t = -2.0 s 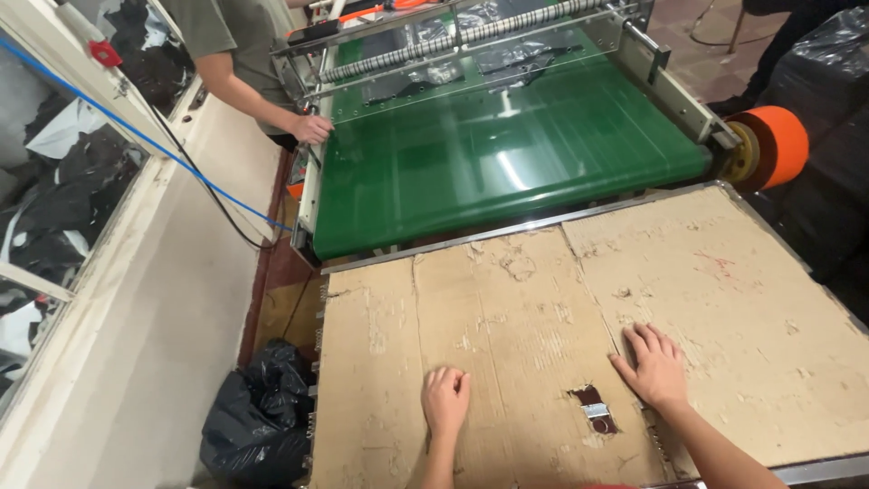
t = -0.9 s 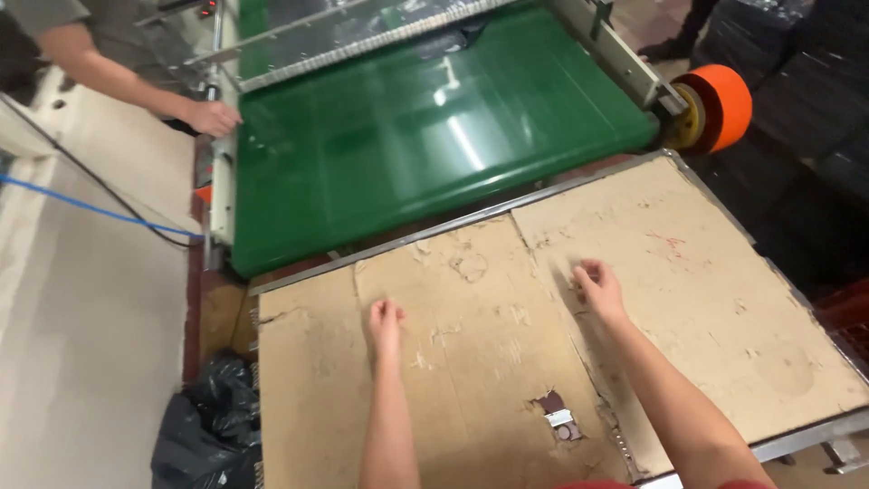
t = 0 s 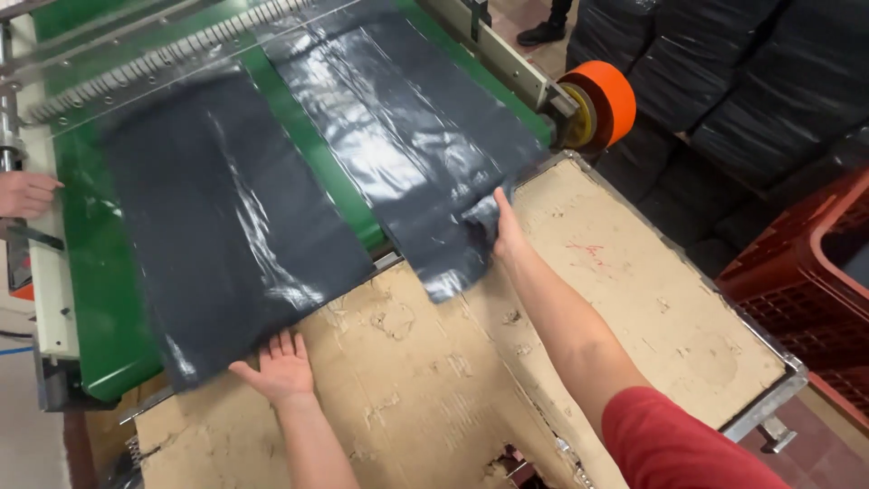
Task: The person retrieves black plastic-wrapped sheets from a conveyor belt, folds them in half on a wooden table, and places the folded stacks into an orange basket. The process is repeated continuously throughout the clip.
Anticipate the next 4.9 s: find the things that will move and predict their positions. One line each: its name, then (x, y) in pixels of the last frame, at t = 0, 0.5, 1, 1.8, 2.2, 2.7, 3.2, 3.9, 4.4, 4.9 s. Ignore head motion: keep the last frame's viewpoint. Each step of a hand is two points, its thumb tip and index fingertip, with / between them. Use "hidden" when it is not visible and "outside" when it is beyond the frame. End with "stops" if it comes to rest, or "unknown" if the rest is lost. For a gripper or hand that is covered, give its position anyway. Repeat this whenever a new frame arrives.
stack of black plastic bags: (224, 224) (230, 417) outside outside (301, 480) (322, 453) (317, 453) outside outside outside
stack of black plastic bags: (401, 143) (471, 247) (501, 248) stops
left hand: (232, 362)/(260, 336) outside unknown
right hand: (493, 184)/(485, 203) (596, 410)/(628, 396) outside (450, 442)/(456, 420) (464, 429)/(470, 408) (366, 303)/(382, 284) (329, 327)/(331, 315) outside/(462, 455) (387, 458)/(373, 404) outside

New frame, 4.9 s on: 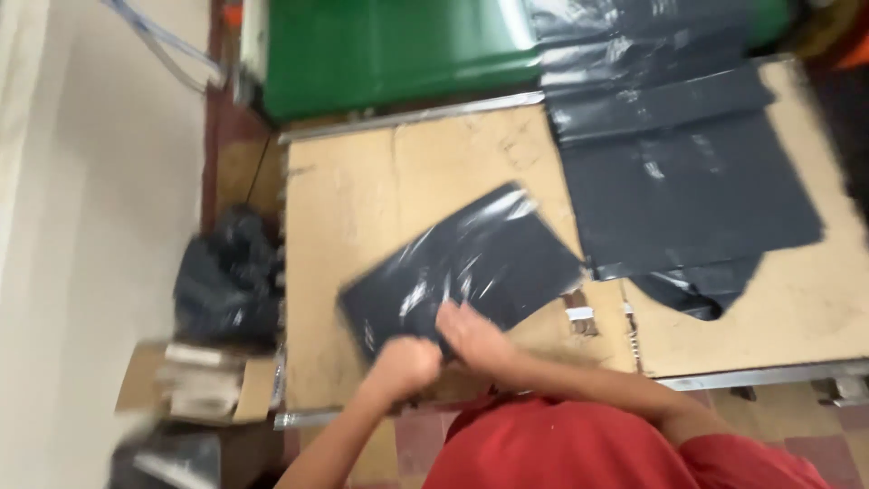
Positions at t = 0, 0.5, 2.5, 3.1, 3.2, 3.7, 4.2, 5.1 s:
stack of black plastic bags: (459, 278) (469, 273) (431, 267) stops
stack of black plastic bags: (672, 136) (672, 136) (741, 250) (632, 195) (625, 189) (618, 172) (623, 165) (666, 231)
left hand: (432, 358)/(418, 364) (402, 283)/(403, 281) (661, 323)/(664, 284) (527, 157)/(521, 164) (522, 147)/(517, 154) (645, 170)/(634, 135) (625, 166)/(628, 154) (570, 281)/(561, 243)
right hand: (448, 366)/(437, 319) (513, 296)/(501, 300) unknown

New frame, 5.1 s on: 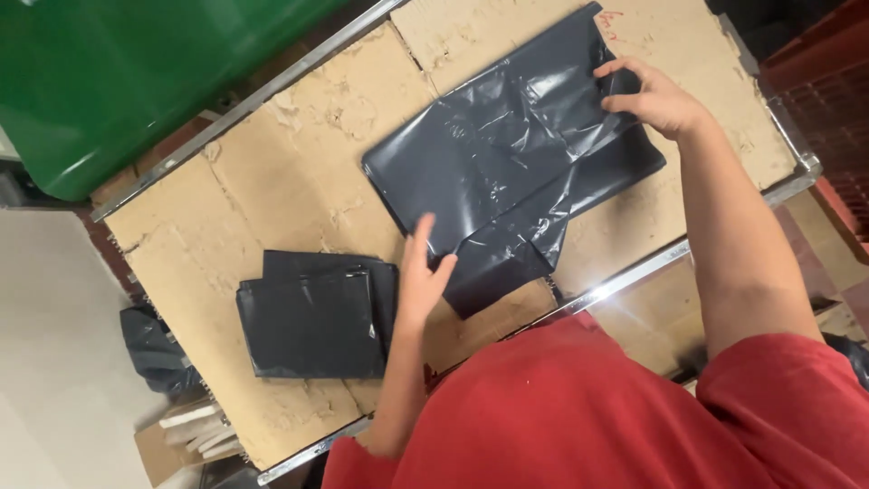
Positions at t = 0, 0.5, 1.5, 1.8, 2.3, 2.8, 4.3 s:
stack of black plastic bags: (315, 315) (315, 315) (315, 315) (315, 315) (315, 315) (315, 315) (321, 298)
stack of black plastic bags: (513, 163) (514, 149) (518, 166) (535, 187) (581, 151) (651, 179) hidden
left hand: (443, 254)/(421, 215) (398, 238)/(414, 215) (471, 266)/(471, 253) (544, 240)/(535, 239) (504, 162)/(481, 173) (525, 232)/(522, 239) (281, 309)/(250, 301)
right hand: (605, 100)/(599, 74) (633, 82)/(619, 45) (508, 279)/(499, 220) (543, 282)/(534, 260) (619, 194)/(622, 208) (632, 134)/(603, 123) (316, 289)/(321, 266)

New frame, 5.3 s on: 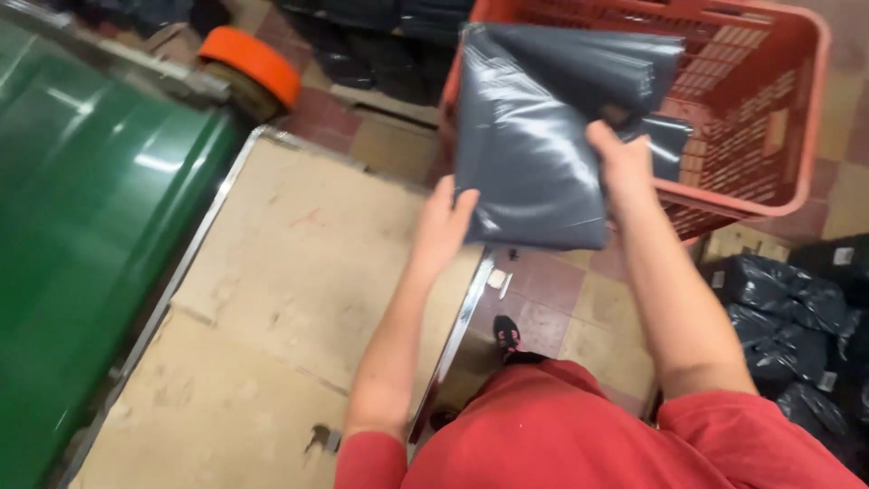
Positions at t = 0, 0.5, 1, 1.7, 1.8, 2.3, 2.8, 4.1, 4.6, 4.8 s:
stack of black plastic bags: (550, 133) (736, 79) (642, 167) (613, 169) (613, 169) hidden hidden hidden hidden hidden
stack of black plastic bags: hidden hidden hidden outside outside outside outside outside (1, 441) outside
stack of black plastic bags: hidden hidden hidden outside outside outside outside outside (146, 242) (187, 283)
left hand: (469, 193)/(458, 180) (560, 159)/(563, 158) (446, 240)/(449, 238) (288, 420)/(294, 410) (257, 460)/(261, 449) outside outside (11, 488)/(49, 454) outside outside
right hand: (585, 120)/(594, 111) (769, 55)/(778, 47) (666, 162)/(693, 143) (457, 213)/(455, 198) (380, 284)/(378, 268) (280, 409)/(268, 369) (280, 414)/(265, 373) (150, 266)/(168, 269) (280, 369)/(281, 376) (248, 475)/(229, 431)

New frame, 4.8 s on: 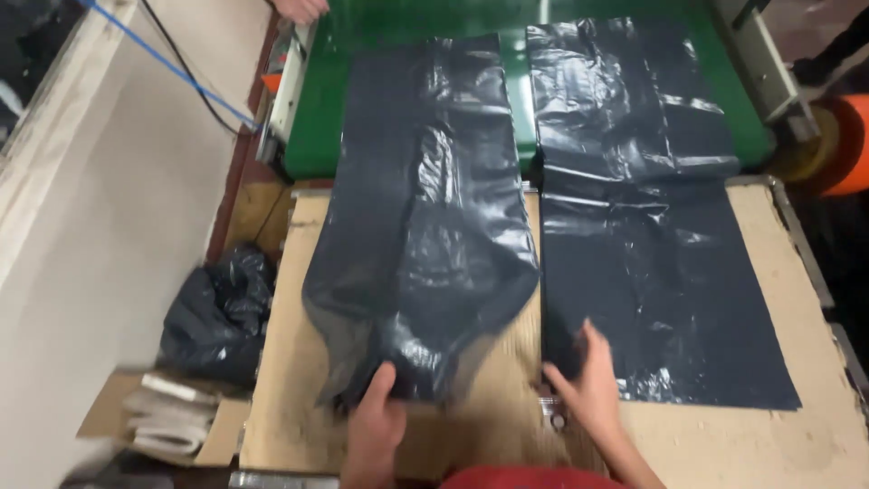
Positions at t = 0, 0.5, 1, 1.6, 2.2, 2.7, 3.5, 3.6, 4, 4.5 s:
stack of black plastic bags: (424, 224) (413, 298) (434, 276) (439, 300) (441, 301) (438, 295) (447, 356) (450, 356) (442, 360) (440, 366)
stack of black plastic bags: (645, 217) (645, 240) stops
left hand: (396, 404)/(387, 373) (338, 279)/(338, 274) (356, 390)/(339, 403) (421, 390)/(406, 369) (461, 322)/(448, 291) (431, 286)/(434, 282) (351, 310)/(343, 306) (356, 310)/(334, 302) (438, 354)/(417, 317) (378, 465)/(367, 461)
right hand: (548, 368)/(581, 334) (545, 345)/(555, 329) (530, 345)/(544, 324) (484, 402)/(480, 365) (491, 218)/(519, 209) (476, 203)/(491, 199) (551, 382)/(526, 375) (544, 390)/(516, 374) (440, 348)/(452, 302) (407, 480)/(402, 415)

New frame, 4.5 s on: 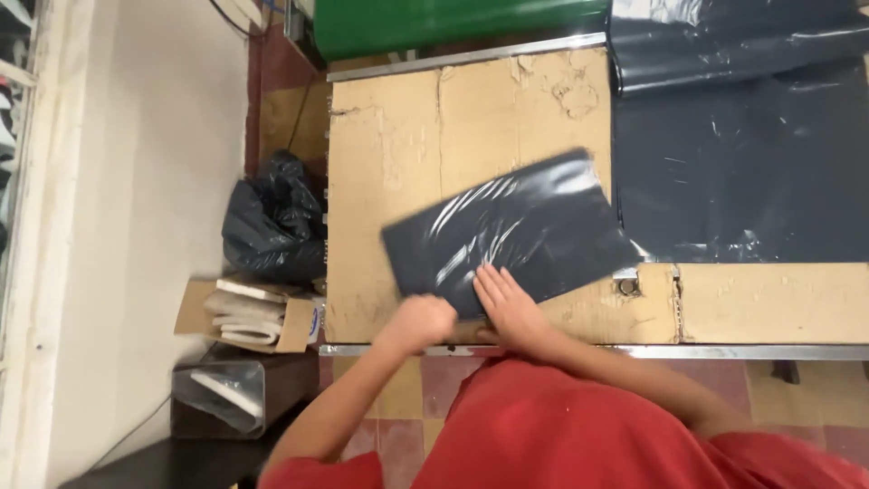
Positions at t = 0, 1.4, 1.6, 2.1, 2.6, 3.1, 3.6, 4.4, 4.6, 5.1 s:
stack of black plastic bags: (505, 238) (431, 228) stops
stack of black plastic bags: (740, 102) (731, 65) (741, 56) (779, 188) (776, 195) (691, 174) (694, 166) (704, 219) (699, 221) (711, 226)
left hand: (453, 327)/(442, 325) (632, 256)/(662, 194) (633, 238)/(660, 185) (719, 325)/(701, 317) (695, 114)/(657, 105) (609, 95)/(592, 101) (738, 142)/(732, 102) (608, 130)/(616, 154) (606, 159)/(586, 150) (681, 225)/(675, 174)
right hand: (482, 338)/(473, 282) outside outside outside outside (824, 67)/(841, 65) (798, 63)/(832, 57) (839, 248)/(840, 237) outside/(836, 252) (740, 191)/(781, 151)

